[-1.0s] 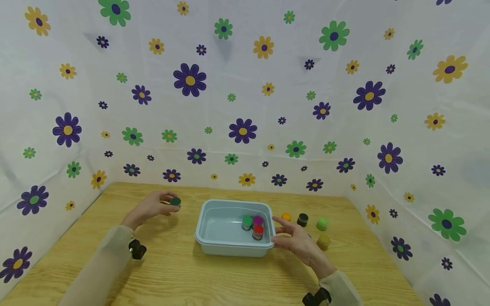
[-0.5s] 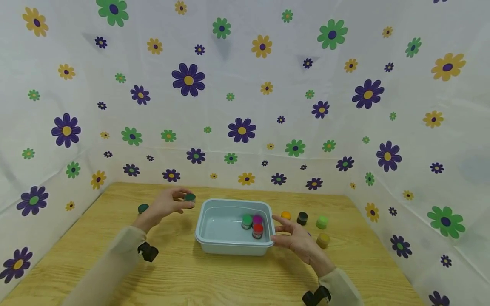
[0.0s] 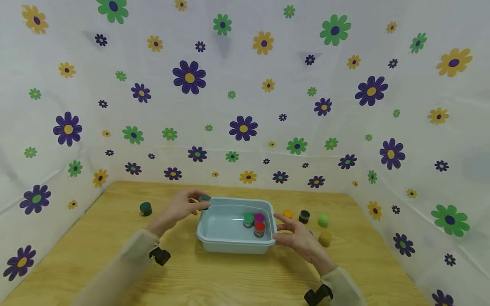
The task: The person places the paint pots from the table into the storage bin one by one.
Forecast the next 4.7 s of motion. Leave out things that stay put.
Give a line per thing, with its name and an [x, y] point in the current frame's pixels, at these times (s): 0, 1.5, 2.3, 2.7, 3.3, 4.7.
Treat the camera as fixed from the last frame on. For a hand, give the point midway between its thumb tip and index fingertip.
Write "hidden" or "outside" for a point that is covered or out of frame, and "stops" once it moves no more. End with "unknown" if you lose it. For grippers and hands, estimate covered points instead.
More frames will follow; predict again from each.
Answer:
dark green paint pot: [204, 201] [241, 221] [247, 228] stops
left hand: [212, 200] [246, 220] [250, 227] [249, 227] [249, 225] [221, 199]

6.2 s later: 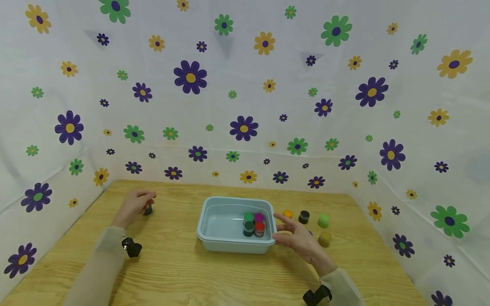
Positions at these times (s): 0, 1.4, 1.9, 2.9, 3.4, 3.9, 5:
dark green paint pot: [148, 210] [154, 204] [168, 201] [200, 195] [213, 197] [221, 201] [237, 218]
left hand: [160, 193] [163, 201] [176, 197] [207, 191] [220, 195] [228, 198] [241, 217]

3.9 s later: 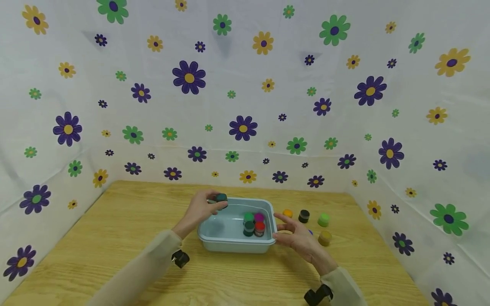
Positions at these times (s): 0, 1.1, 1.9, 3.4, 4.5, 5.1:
dark green paint pot: [221, 201] [237, 218] stops
blue paint pot: [311, 233] [311, 233] [311, 233] [311, 233] [311, 233] [301, 239]
left hand: [228, 198] [240, 217] [240, 218] [235, 207] [209, 208] [207, 212]
right hand: [275, 221] [274, 222] [274, 222] [275, 221] [303, 220] [299, 227]

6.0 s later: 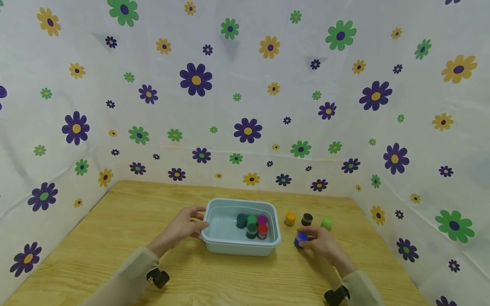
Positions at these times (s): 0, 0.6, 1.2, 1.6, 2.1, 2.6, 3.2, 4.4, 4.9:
blue paint pot: [301, 241] [294, 225] [279, 215] [266, 218] [251, 221] [242, 225] [242, 227] stops
right hand: [298, 234] [291, 219] [277, 211] [264, 213] [249, 218] [241, 221] [242, 225] [241, 225] [246, 217]

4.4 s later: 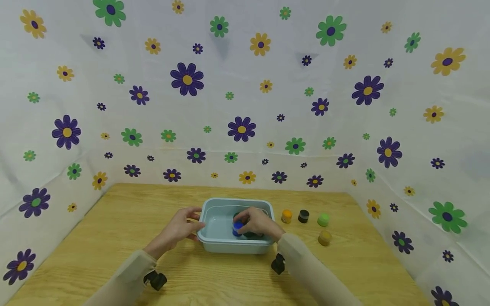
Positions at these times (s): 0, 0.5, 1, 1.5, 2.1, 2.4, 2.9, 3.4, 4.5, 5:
orange paint pot: [286, 216] [286, 216] [286, 216] [286, 216] [286, 216] [285, 215] [281, 220] [281, 221] [277, 200] [257, 204]
right hand: [237, 224] [241, 216] [262, 203] [279, 204] [280, 208] [281, 210] [278, 214] [278, 218] [273, 197] [255, 201]

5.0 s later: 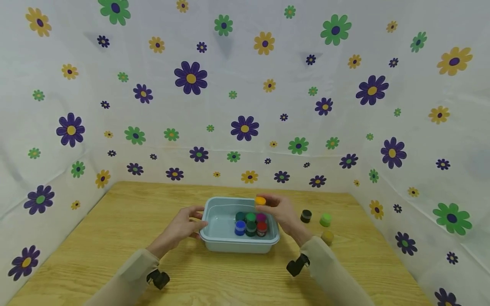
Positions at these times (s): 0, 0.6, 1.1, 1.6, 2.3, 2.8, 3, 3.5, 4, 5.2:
orange paint pot: [260, 204] [240, 215] [235, 217] [232, 219] stops
right hand: [257, 201] [238, 211] [233, 213] [231, 215] [230, 217] [231, 217] [230, 218] [232, 217] [233, 215] [245, 205]

